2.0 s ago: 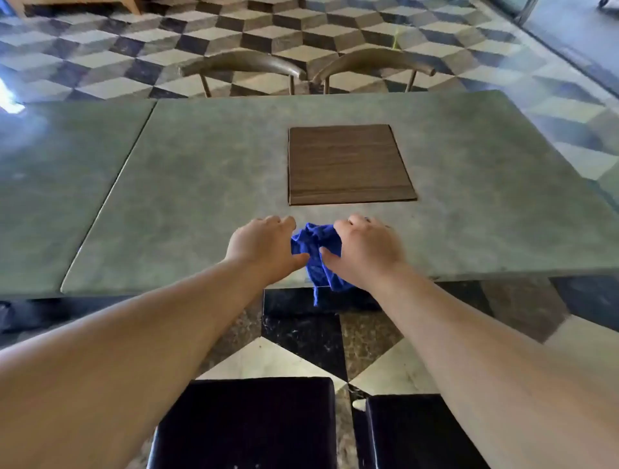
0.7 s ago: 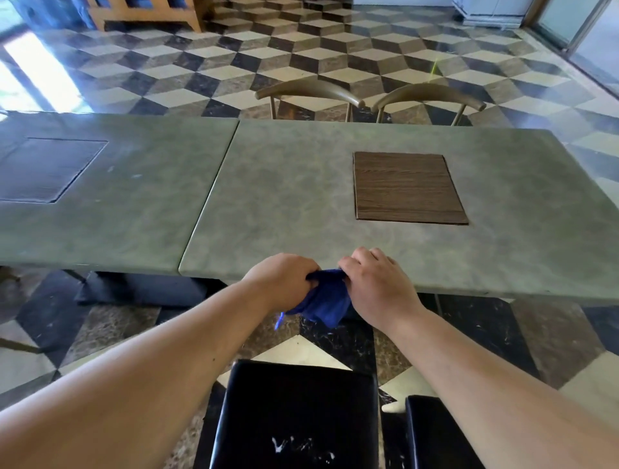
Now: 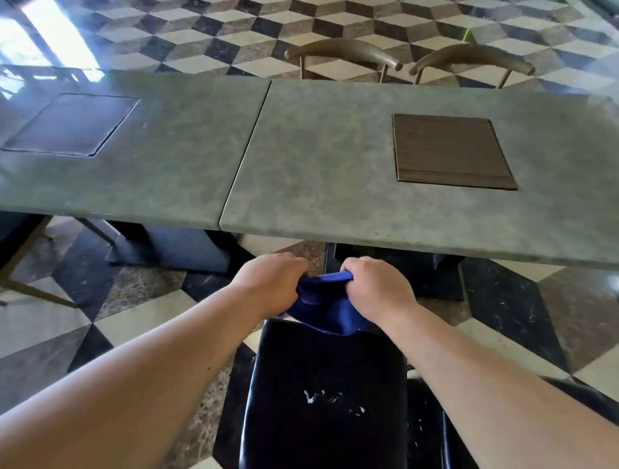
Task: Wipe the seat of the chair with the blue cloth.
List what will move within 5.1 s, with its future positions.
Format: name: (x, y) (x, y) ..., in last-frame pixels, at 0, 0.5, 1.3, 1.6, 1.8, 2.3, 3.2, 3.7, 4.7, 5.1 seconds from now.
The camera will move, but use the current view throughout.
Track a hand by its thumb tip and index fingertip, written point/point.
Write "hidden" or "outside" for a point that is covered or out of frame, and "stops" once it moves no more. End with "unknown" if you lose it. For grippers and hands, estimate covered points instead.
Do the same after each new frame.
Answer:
blue cloth: (325, 303) (312, 324) (286, 341) (280, 340) (272, 339) (303, 343) (285, 339) (315, 351) (295, 380) (338, 385)
left hand: (290, 287)/(296, 280) (280, 317)/(287, 308) (280, 370)/(255, 350) (281, 371)/(252, 353) (278, 378)/(257, 370) (282, 373)/(252, 354) stops
right hand: (359, 281)/(346, 282) (345, 313)/(332, 309) (292, 356)/(293, 332) (282, 351)/(283, 335) (270, 348)/(268, 334) (311, 355)/(310, 343) (291, 344)/(289, 337) (324, 364)/(323, 353) (293, 402)/(294, 389) (347, 403)/(344, 387)

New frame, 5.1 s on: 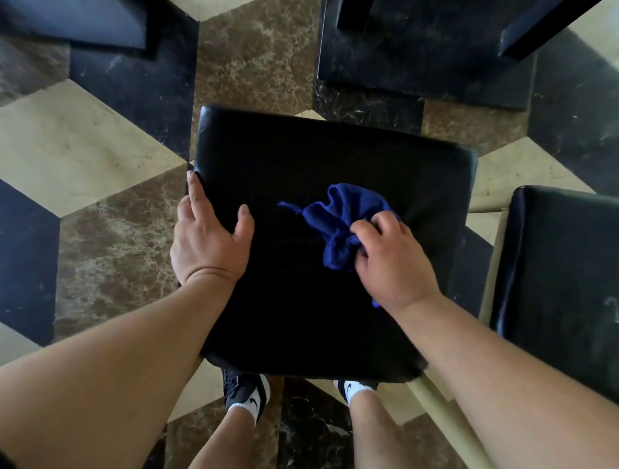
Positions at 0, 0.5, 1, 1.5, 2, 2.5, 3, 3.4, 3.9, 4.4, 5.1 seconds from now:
blue cloth: (348, 222) (402, 226) (255, 340) (361, 155) (359, 337) (411, 206) (358, 291) (201, 129) (206, 324) (315, 173) (285, 304)
left hand: (242, 205)/(187, 173) (240, 205)/(186, 175) (240, 203)/(187, 172) (241, 204)/(187, 173) (240, 205)/(187, 174) (240, 205)/(187, 176) (234, 202)/(185, 172) (135, 143)/(207, 178) (199, 191)/(197, 197) (224, 220)/(182, 209) (222, 220)/(181, 208)
right hand: (363, 250)/(358, 226) (404, 260)/(405, 234) (265, 358)/(250, 344) (383, 170)/(376, 149) (392, 334)/(378, 333) (433, 228)/(421, 210) (379, 287)/(362, 274) (227, 129)/(219, 111) (221, 347)/(211, 342) (340, 184)/(334, 169) (316, 304)/(308, 302)

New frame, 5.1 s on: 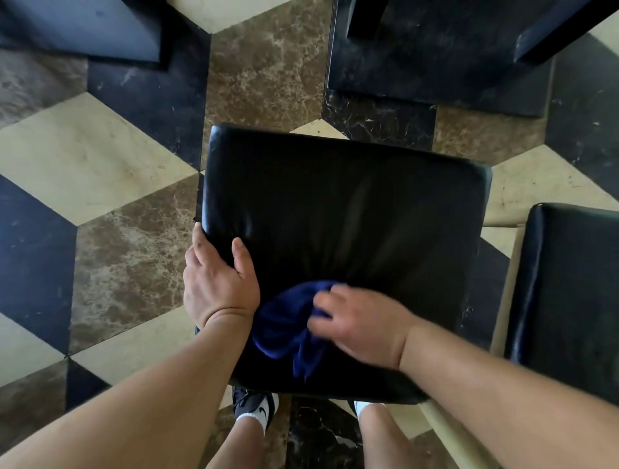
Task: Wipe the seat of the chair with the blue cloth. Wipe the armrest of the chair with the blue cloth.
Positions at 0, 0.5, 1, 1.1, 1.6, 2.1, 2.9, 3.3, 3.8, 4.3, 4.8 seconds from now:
blue cloth: (295, 324) (348, 166) (296, 262) (292, 206) (205, 208) (399, 172) (228, 265) (190, 321) (167, 450) outside outside
left hand: (233, 239)/(193, 226) (234, 238)/(193, 227) (238, 242)/(193, 228) (244, 244)/(191, 227) (244, 255)/(206, 246) (249, 244)/(195, 228) (198, 287)/(198, 275) (178, 355)/(191, 344) (150, 406)/(152, 444) outside outside
right hand: (327, 325)/(318, 322) (367, 187)/(364, 171) (326, 268)/(316, 256) (317, 217)/(311, 196) (213, 223)/(212, 216) (417, 204)/(417, 182) (227, 301)/(227, 279) (188, 354)/(189, 342) (160, 416)/(144, 423) outside unknown

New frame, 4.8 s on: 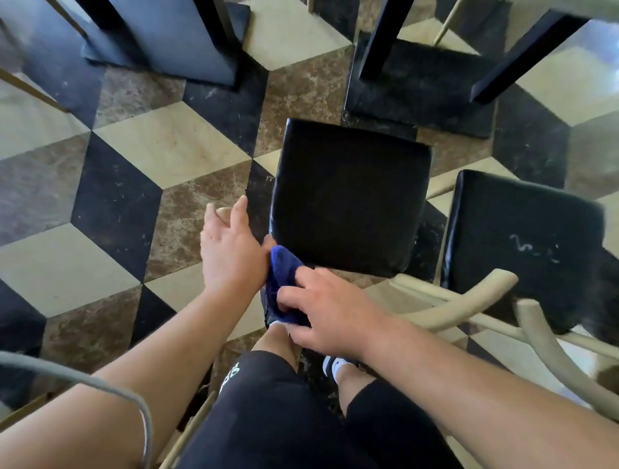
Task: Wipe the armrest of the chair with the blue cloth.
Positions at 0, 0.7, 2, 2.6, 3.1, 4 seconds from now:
blue cloth: (284, 283) (460, 300) (397, 275) (501, 257) (548, 324) outside
left hand: (269, 233)/(242, 199) (421, 328)/(381, 321) (439, 347)/(424, 330) (485, 287)/(468, 282) (500, 321)/(510, 282) (580, 404)/(556, 364)
right hand: (287, 326)/(282, 307) (473, 335)/(481, 329) (414, 277)/(410, 280) (520, 283)/(494, 274) (560, 372)/(546, 352) outside

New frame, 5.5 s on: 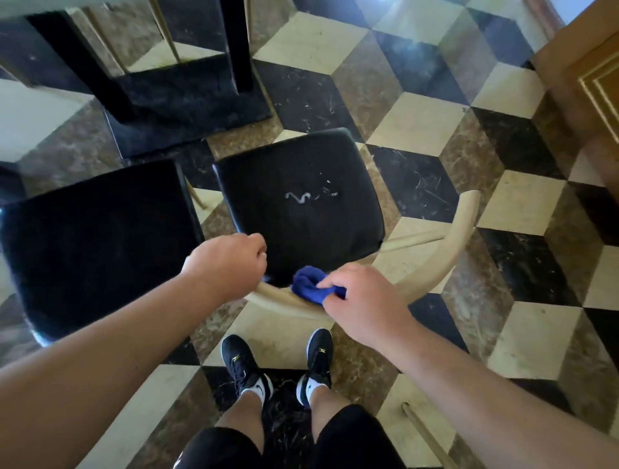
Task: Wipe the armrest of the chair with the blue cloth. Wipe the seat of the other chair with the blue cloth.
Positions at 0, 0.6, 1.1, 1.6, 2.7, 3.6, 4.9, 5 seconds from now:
blue cloth: (314, 284) (281, 285) (285, 284) (371, 284) (380, 249) (387, 213) (299, 144) (284, 145)
left hand: (256, 248)/(255, 256) (260, 241)/(263, 238) (260, 242)/(260, 250) (335, 284)/(329, 284) (384, 285)/(351, 312) (289, 235)/(272, 211) (267, 211)/(244, 181) (267, 211)/(244, 181)
right hand: (333, 296)/(315, 286) (284, 278)/(275, 286) (282, 277)/(276, 289) (391, 295)/(381, 294) (379, 250)/(383, 246) (403, 214)/(404, 220) (290, 161)/(294, 149) (276, 163)/(278, 152)

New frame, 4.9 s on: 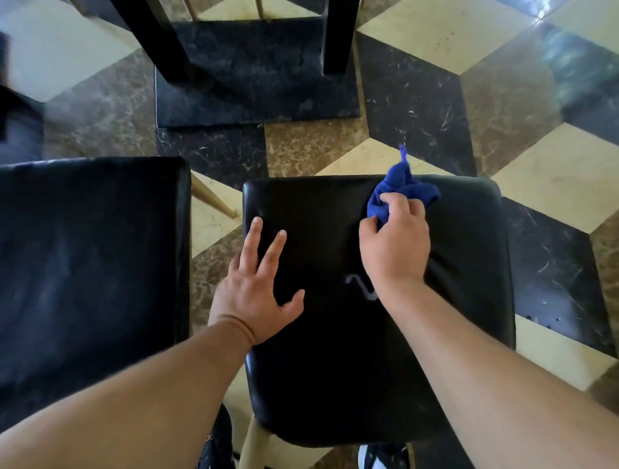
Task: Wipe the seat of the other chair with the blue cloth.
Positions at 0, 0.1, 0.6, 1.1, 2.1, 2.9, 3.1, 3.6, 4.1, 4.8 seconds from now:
blue cloth: (399, 191) (370, 186) (275, 189) (488, 196) (392, 192) (432, 253) (463, 193) (439, 381) (287, 363) (299, 413)
left hand: (303, 293)/(280, 229) (303, 293)/(280, 229) (302, 295)/(279, 231) (302, 293)/(279, 232) (295, 282)/(282, 232) stops
right hand: (372, 216)/(385, 197) (346, 215)/(354, 195) (286, 219)/(277, 204) (477, 226)/(478, 206) (419, 215)/(404, 206) (471, 265)/(450, 263) (493, 219)/(476, 213) (488, 384)/(468, 385) (313, 405)/(299, 397) (350, 421)/(335, 422)

